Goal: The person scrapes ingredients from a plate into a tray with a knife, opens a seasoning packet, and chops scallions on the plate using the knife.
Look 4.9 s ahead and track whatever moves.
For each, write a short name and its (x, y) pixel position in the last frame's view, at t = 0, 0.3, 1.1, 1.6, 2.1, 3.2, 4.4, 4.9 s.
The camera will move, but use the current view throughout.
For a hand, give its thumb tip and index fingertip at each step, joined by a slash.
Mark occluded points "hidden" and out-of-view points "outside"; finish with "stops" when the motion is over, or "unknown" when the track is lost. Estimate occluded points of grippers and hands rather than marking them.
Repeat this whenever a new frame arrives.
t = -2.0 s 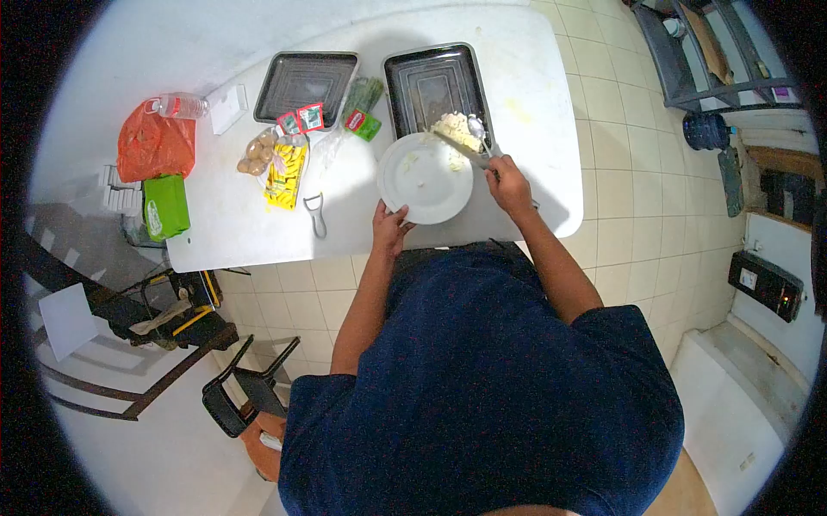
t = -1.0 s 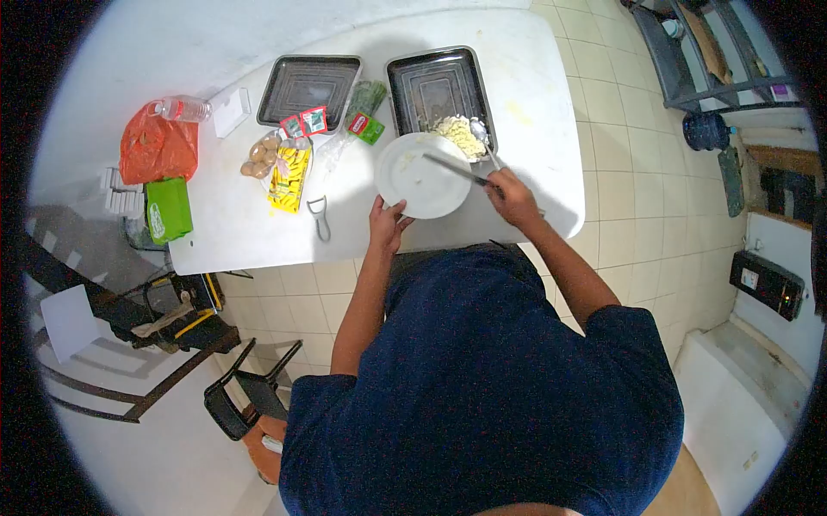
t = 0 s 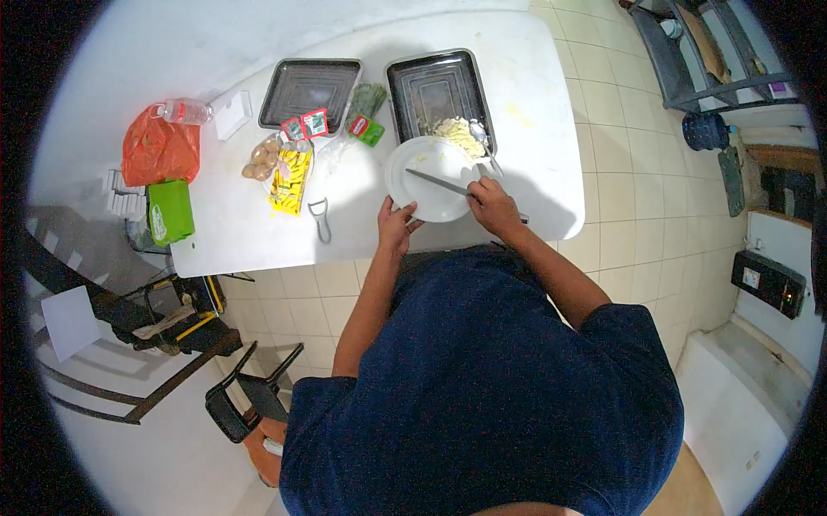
white round plate: (433, 179) (430, 185) (412, 173) (414, 175) (379, 203) (373, 198) stops
large kitchen knife: (457, 188) (482, 157) (486, 175) (478, 177) (457, 159) (434, 202) (444, 193) (401, 176)
green and red seasoning packet: (367, 130) (367, 130) (367, 130) (367, 130) (367, 130) (367, 130) (378, 172) (346, 177)
left hand: (414, 205)/(402, 189) (411, 211)/(399, 197) (388, 200)/(381, 184) (389, 200)/(383, 185) (361, 231)/(356, 220) (344, 177)/(340, 180) (364, 169)/(367, 167) (340, 160)/(343, 160)
right hand: (472, 198)/(474, 193) (494, 174)/(496, 165) (501, 187)/(504, 182) (491, 189)/(492, 182) (461, 178)/(471, 162) (437, 223)/(446, 198) (448, 215)/(458, 192) (418, 201)/(413, 180)

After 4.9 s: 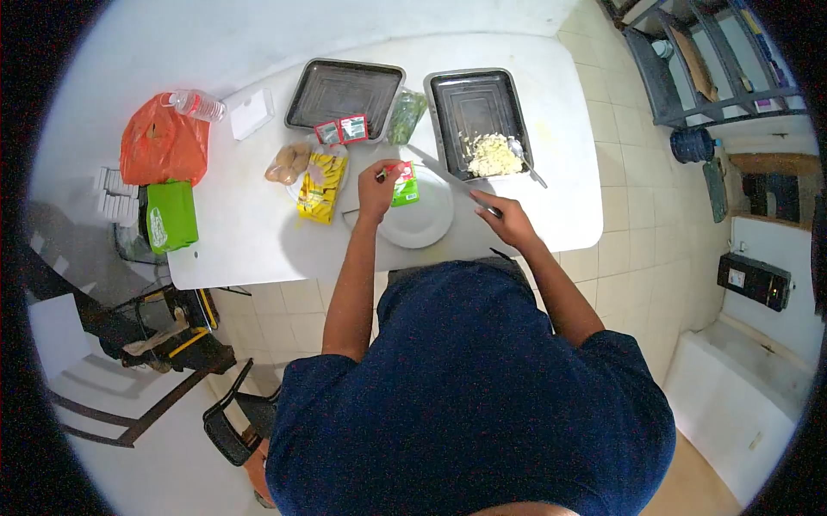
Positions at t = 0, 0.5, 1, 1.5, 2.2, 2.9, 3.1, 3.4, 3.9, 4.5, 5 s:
large kitchen knife: (463, 187) (425, 185) (410, 170) (449, 142) (413, 135) (432, 142) (446, 140) (451, 138) (449, 141) (454, 141) (445, 164)
green and red seasoning packet: (403, 184) (377, 184) (355, 177) (353, 167) (385, 175) (409, 190) (426, 189) (426, 185) (420, 185) (419, 178) (392, 169)
left hand: (402, 167)/(401, 167) (362, 163)/(364, 163) (342, 154)/(343, 152) (331, 150)/(333, 147) (370, 154)/(368, 156) (405, 166)/(404, 153) (414, 160)/(416, 157) (415, 154)/(416, 153) (406, 157)/(408, 158) (406, 154)/(412, 155) (373, 155)/(375, 153)
right hand: (479, 212)/(474, 192) (440, 202)/(432, 186) (438, 187)/(423, 170) (460, 164)/(455, 146) (394, 173)/(408, 135) (416, 181)/(424, 144) (431, 179)/(440, 141) (431, 174)/(443, 136) (425, 175)/(441, 140) (430, 173)/(447, 136) (461, 186)/(455, 161)

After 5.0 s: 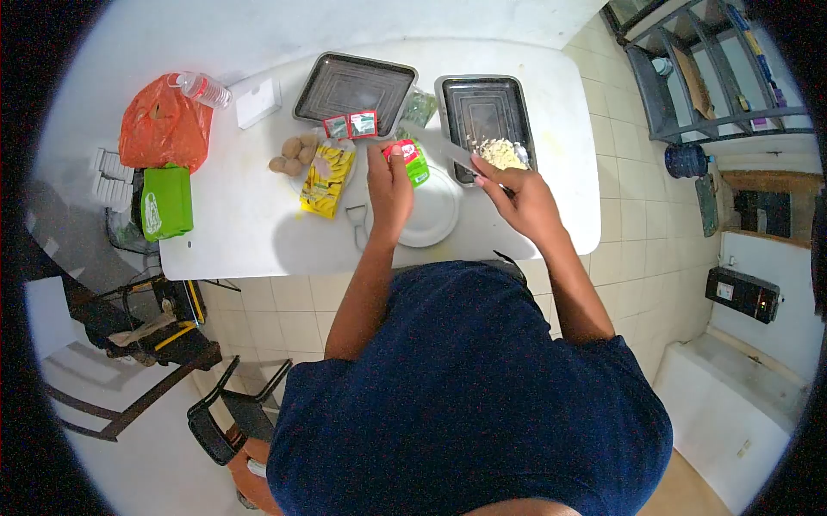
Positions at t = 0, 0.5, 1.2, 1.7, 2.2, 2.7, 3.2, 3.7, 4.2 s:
large kitchen knife: (468, 160) (474, 171) (501, 147) (481, 166) (494, 162) (503, 154) (538, 174) (563, 164) (565, 142)
green and red seasoning packet: (411, 163) (410, 165) (399, 164) (406, 164) (396, 159) (454, 169) (507, 186) (537, 169) (532, 145)
left hand: (395, 147)/(396, 146) (389, 141)/(388, 139) (380, 139)/(379, 137) (388, 134)/(388, 134) (380, 132)/(380, 133) (446, 146)/(445, 147) (503, 168)/(504, 166) (522, 165)/(531, 157) (521, 149)/(514, 145)
right hand: (482, 182)/(477, 159) (489, 193)/(480, 172) (516, 166)/(511, 149) (503, 187)/(491, 169) (517, 185)/(507, 163) (477, 177)/(483, 160) (515, 186)/(520, 176) (546, 166)/(546, 162) (543, 147)/(550, 142)

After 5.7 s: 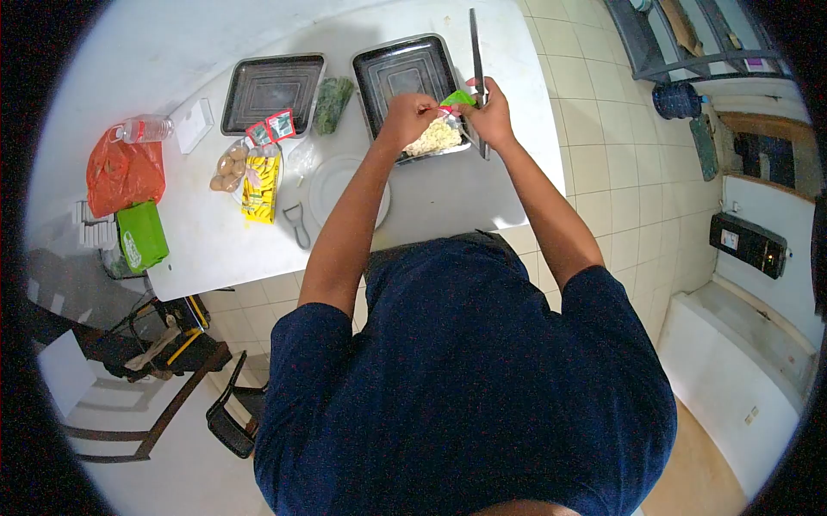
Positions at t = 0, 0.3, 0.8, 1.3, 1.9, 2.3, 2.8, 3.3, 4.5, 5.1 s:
large kitchen knife: (479, 84) (481, 82) (477, 88) (487, 89) (493, 91) (479, 94) (491, 159) (394, 182) (352, 148) (335, 166)
green and red seasoning packet: (455, 103) (458, 103) (456, 108) (464, 110) (467, 110) (440, 106) (400, 79) (290, 122) hidden (282, 126)
clear plastic bag: (327, 119) (327, 119) (327, 119) (327, 119) (327, 119) (327, 119) (327, 119) (327, 119) (275, 165) (315, 163)
bunch of scallions: (332, 104) (332, 104) (332, 104) (332, 104) (332, 104) (332, 104) (332, 104) (332, 104) (283, 175) (320, 181)
left hand: (441, 112)/(432, 111) (443, 116)/(436, 113) (440, 112)/(437, 108) (449, 113)/(442, 112) (450, 114)/(447, 111) (425, 112)/(420, 110) (381, 92)/(393, 89) (284, 128)/(284, 123) (249, 131)/(257, 138) (300, 200)/(278, 182)
right hand: (458, 108)/(468, 88) (461, 108)/(474, 87) (460, 112)/(471, 93) (464, 115)/(478, 95) (467, 115)/(482, 98) (456, 118)/(473, 102) (475, 165)/(477, 151) (382, 205)/(388, 187) (332, 192)/(349, 134) (307, 180)/(322, 162)

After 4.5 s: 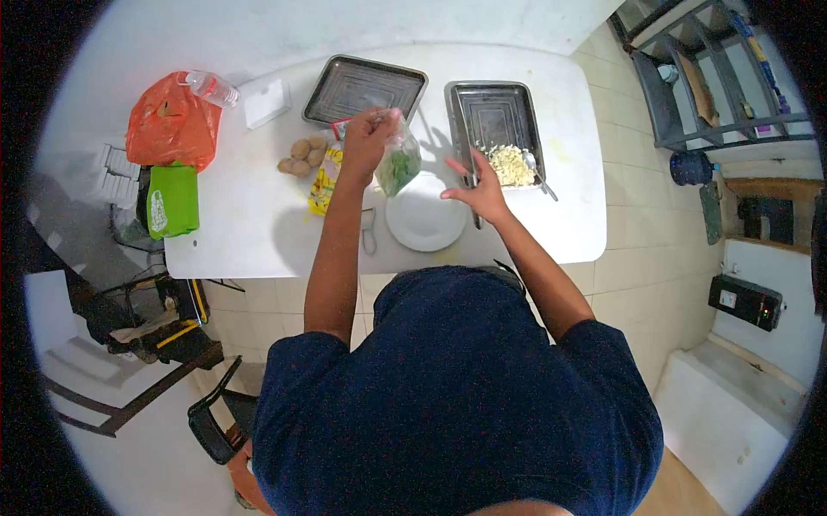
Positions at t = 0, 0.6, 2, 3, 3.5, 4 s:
large kitchen knife: (469, 163) (449, 175) (501, 207) (449, 153) stops
clear plastic bag: (397, 156) (421, 169) (411, 188) (415, 204) (424, 197) (425, 190)
bunch of scallions: (398, 169) (420, 187) (411, 190) (419, 214) (431, 204) (432, 200)
left hand: (396, 112)/(397, 122) (414, 196)/(387, 174) (405, 182)/(405, 178) (415, 204)/(408, 198) (422, 199)/(417, 191) (427, 190)/(427, 176)
right hand: (443, 197)/(465, 150) (424, 180)/(431, 169) (483, 218)/(490, 200) (429, 194)/(435, 148) (433, 191)/(437, 151) (425, 190)/(431, 149)

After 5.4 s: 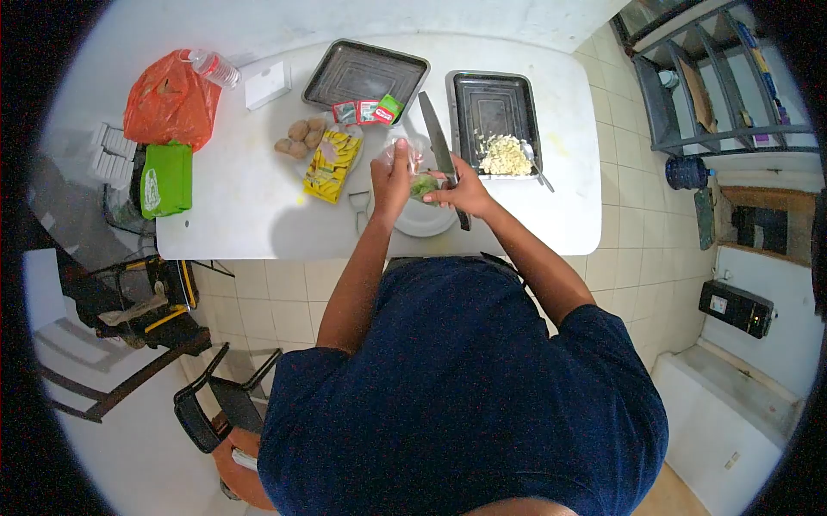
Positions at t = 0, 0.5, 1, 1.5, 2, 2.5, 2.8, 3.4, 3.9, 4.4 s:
large kitchen knife: (445, 161) (452, 161) (462, 168) (456, 173) (468, 174) (467, 175) (469, 176) (488, 191) (494, 193) (500, 197)
clear plastic bag: (412, 169) (401, 160) (384, 163) (389, 165) (397, 175) (369, 165) (344, 150) (360, 130) (426, 128) (426, 128)
bunch of scallions: (423, 186) (419, 183) (407, 191) (414, 192) (422, 189) (425, 188) (431, 168) (427, 170) (431, 171) (438, 172)
left hand: (412, 151)/(413, 157) (412, 164)/(418, 164) (388, 157)/(392, 153) (383, 154)/(389, 158) (406, 183)/(407, 169) (404, 155)/(413, 162) (380, 136)/(382, 135) (367, 153)/(344, 134) (400, 163)/(385, 150) (416, 160)/(400, 144)
right hand: (427, 200)/(430, 158) (432, 195)/(439, 151) (443, 197)/(453, 159) (436, 202)/(447, 166) (447, 201)/(459, 166) (446, 203)/(459, 167) (447, 201)/(458, 162) (468, 204)/(479, 177) (475, 209)/(489, 185) (479, 211)/(493, 190)

